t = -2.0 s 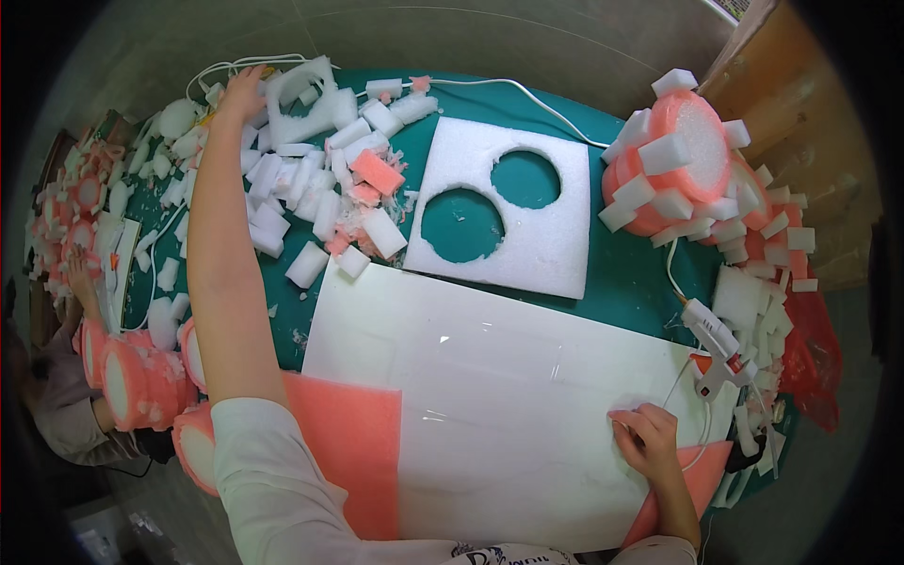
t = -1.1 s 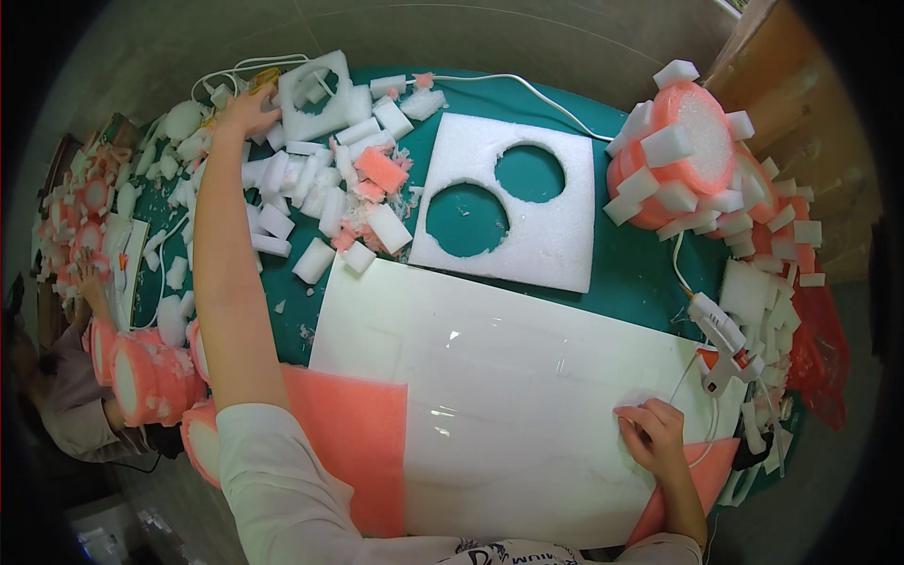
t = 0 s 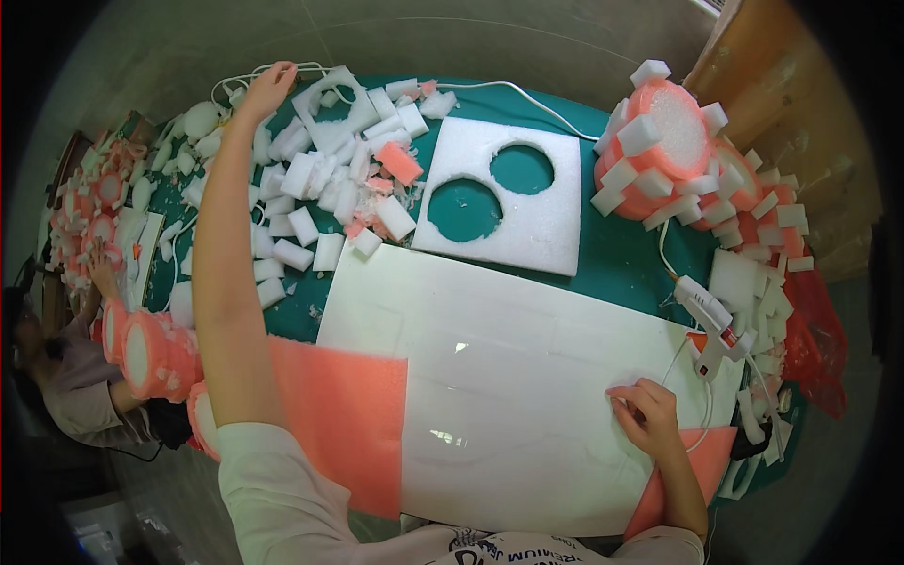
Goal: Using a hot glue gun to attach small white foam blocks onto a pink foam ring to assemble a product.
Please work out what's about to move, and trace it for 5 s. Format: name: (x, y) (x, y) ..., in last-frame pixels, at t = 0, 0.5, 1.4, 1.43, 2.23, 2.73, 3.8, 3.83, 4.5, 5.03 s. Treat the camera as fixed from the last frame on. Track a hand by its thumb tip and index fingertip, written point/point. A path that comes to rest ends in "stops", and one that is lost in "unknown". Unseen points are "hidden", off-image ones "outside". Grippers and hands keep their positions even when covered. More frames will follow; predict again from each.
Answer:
pile of small white foam blocks: (316, 181) (316, 181) (283, 180) (281, 180) (273, 184) (304, 205) (284, 205) (283, 204) (293, 191) (310, 183)
left hand: (299, 79)/(296, 78) (289, 80)/(284, 108) (423, 120)/(422, 99) (424, 119)/(420, 101) (420, 111)/(404, 93) (287, 81)/(270, 74) (234, 167)/(219, 181) (235, 166)/(221, 182) (246, 174)/(222, 181) (251, 286)/(234, 236)

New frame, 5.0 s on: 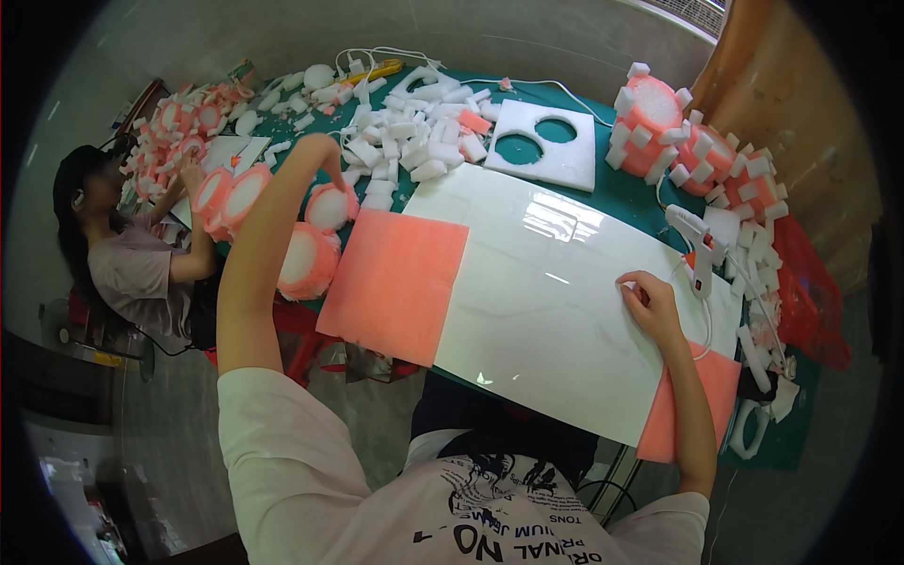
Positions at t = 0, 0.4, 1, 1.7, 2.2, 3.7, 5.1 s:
pink foam ring with white core: (329, 208) (320, 198) (333, 111) (512, 164) (600, 258) (593, 214) (592, 212)
left hand: (339, 193)/(329, 161) (329, 212)/(328, 154) (340, 111)/(318, 84) (516, 180)/(514, 140) (588, 252)/(588, 224) (566, 215)/(556, 188) (565, 255)/(588, 250)
right hand: (627, 292)/(622, 284) (622, 290)/(619, 283) (621, 290)/(618, 281) (620, 290)/(617, 280) (620, 284)/(622, 269) (683, 259)/(691, 258) (679, 257)/(687, 249)

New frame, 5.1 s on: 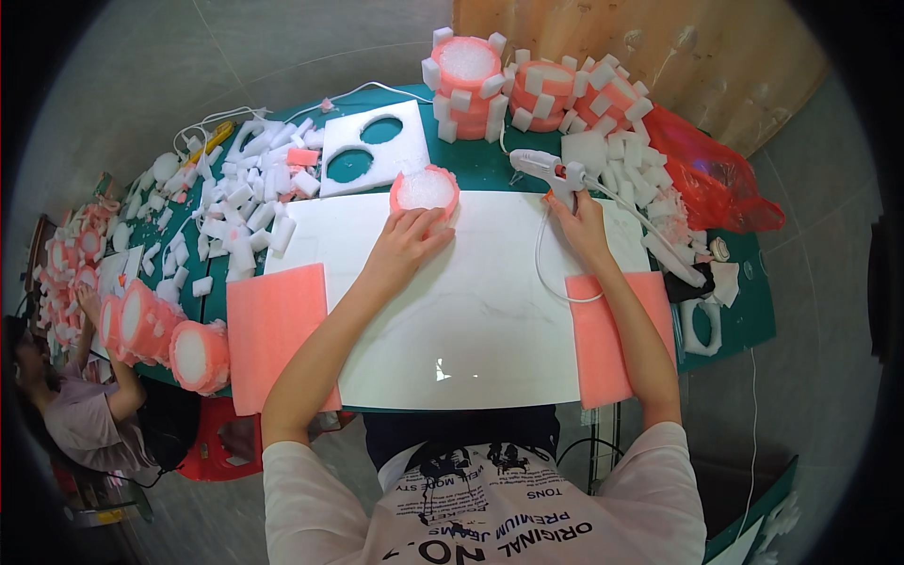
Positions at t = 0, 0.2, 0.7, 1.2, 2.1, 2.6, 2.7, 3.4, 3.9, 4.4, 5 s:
pink foam ring with white core: (425, 198) (422, 193) (434, 187) (428, 173) (488, 239) (492, 264) (493, 263) (471, 270) (444, 251) (450, 255) (446, 262)
small white and pink foam scrap: hidden hidden (394, 204) (388, 204) (440, 244) (460, 271) (461, 271) (500, 261) (485, 259) (492, 267) (496, 279)
left hand: (429, 247)/(448, 233) (423, 241)/(438, 228) (402, 203)/(389, 192) (397, 201)/(386, 195) (437, 246)/(442, 224) (455, 275)/(467, 260) (455, 275)/(466, 259) (469, 299)/(468, 209) (464, 275)/(471, 235) (469, 280)/(477, 254) (474, 289)/(487, 271)
right hand: (550, 198)/(558, 187) (548, 201)/(559, 190) (553, 200)/(580, 195) (556, 201)/(585, 188) (488, 270)/(495, 222) (480, 292)/(472, 239) (481, 291)/(474, 241) (469, 306)/(480, 229) (483, 282)/(492, 235) (481, 284)/(483, 271) (485, 291)/(503, 283)

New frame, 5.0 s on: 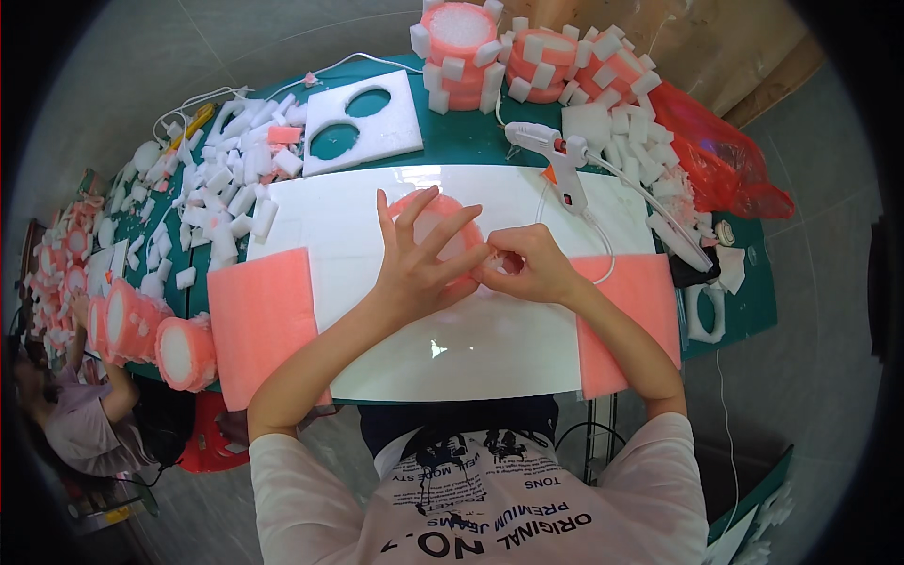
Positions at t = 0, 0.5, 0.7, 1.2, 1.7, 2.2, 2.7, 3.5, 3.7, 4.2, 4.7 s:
pink foam ring with white core: (438, 243) (439, 250) (442, 248) (448, 213) (442, 252) (439, 245) (438, 245) (438, 259) stops
small white and pink foam scrap: (493, 261) (487, 289) (485, 291) (481, 275) (476, 260) (480, 252) (478, 251) (472, 242) (476, 244) (473, 254) (474, 252)
left hand: (469, 272)/(483, 253) (476, 279)/(471, 274) (471, 274)/(469, 277) (469, 274)/(484, 243) (460, 271)/(472, 234) unknown
right hand: (480, 275)/(501, 265) (475, 291)/(494, 278) (472, 293)/(500, 285) (503, 250)/(509, 250) (482, 268)/(481, 250) (472, 266)/(476, 246) (472, 266)/(472, 242) (471, 257)/(467, 234) (474, 264)/(470, 236) (475, 269)/(468, 243) (478, 270)/(469, 246)

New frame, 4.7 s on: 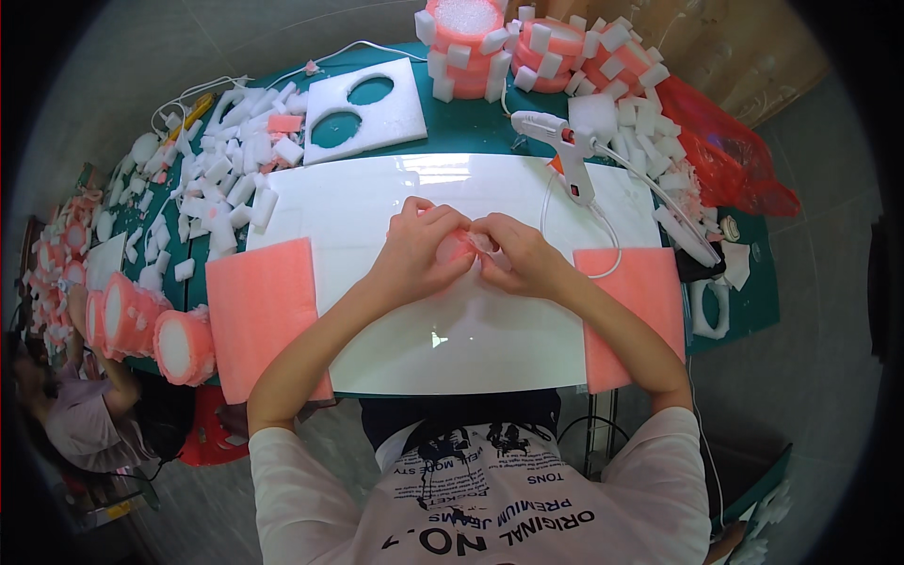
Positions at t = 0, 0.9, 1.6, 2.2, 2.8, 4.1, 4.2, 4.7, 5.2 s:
pink foam ring with white core: (446, 247) (441, 238) (452, 278) (460, 278) (461, 283) (462, 291) (461, 293) (468, 296) (470, 301)
left hand: (464, 259)/(468, 233) (461, 249)/(463, 225) (464, 247)/(464, 227) (469, 238)/(465, 224) (471, 238)/(464, 226) (473, 255)/(497, 241) (470, 258)/(493, 242) (468, 262)/(495, 242) (475, 249)/(496, 250)
right hand: (484, 260)/(474, 236) (476, 249)/(479, 228) (481, 249)/(482, 229) (488, 242)/(487, 224) (489, 239)/(492, 222) (491, 255)/(489, 232) (490, 257)/(489, 235) (490, 255)/(490, 237) (493, 249)/(491, 231)

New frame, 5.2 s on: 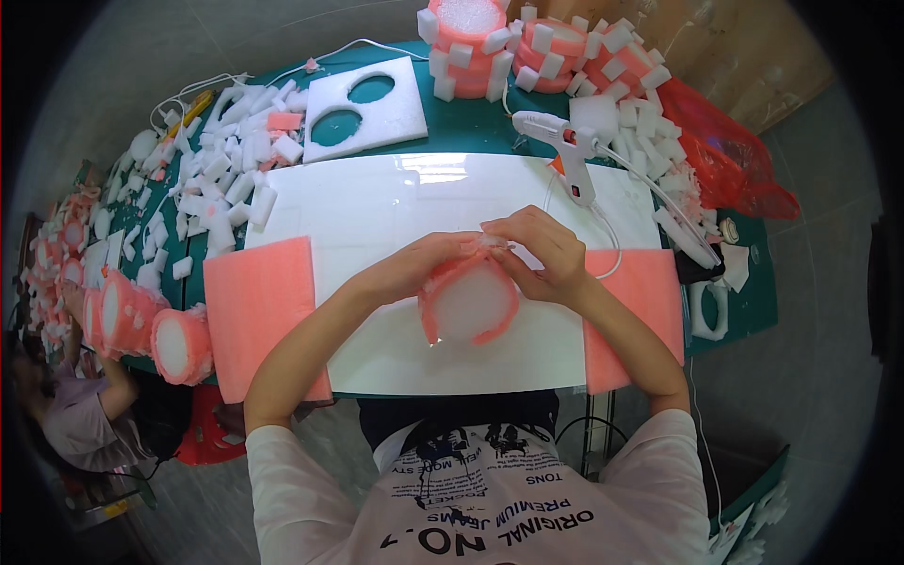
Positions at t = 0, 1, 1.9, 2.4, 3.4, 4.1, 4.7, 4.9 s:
pink foam ring with white core: (469, 301) (472, 299) (472, 300) (469, 300) (469, 301) (468, 303) (450, 295) (444, 276)
small white and pink foam scrap: (493, 243) (489, 245) (493, 246) (493, 244) (494, 250) (497, 253) (512, 193) (497, 196)
left hand: (475, 249)/(496, 250) (468, 259)/(498, 253) (468, 260)/(495, 259) (470, 264)/(497, 266) (480, 272)/(501, 274) (478, 287)/(505, 293) (446, 273)/(476, 252) (442, 244)/(460, 228)
right hand: (493, 249)/(491, 231) (489, 249)/(487, 236) (494, 251)/(492, 238) (491, 249)/(491, 234) (490, 257)/(488, 244) (502, 246)/(488, 243) (518, 197)/(511, 181) (500, 212)/(499, 186)

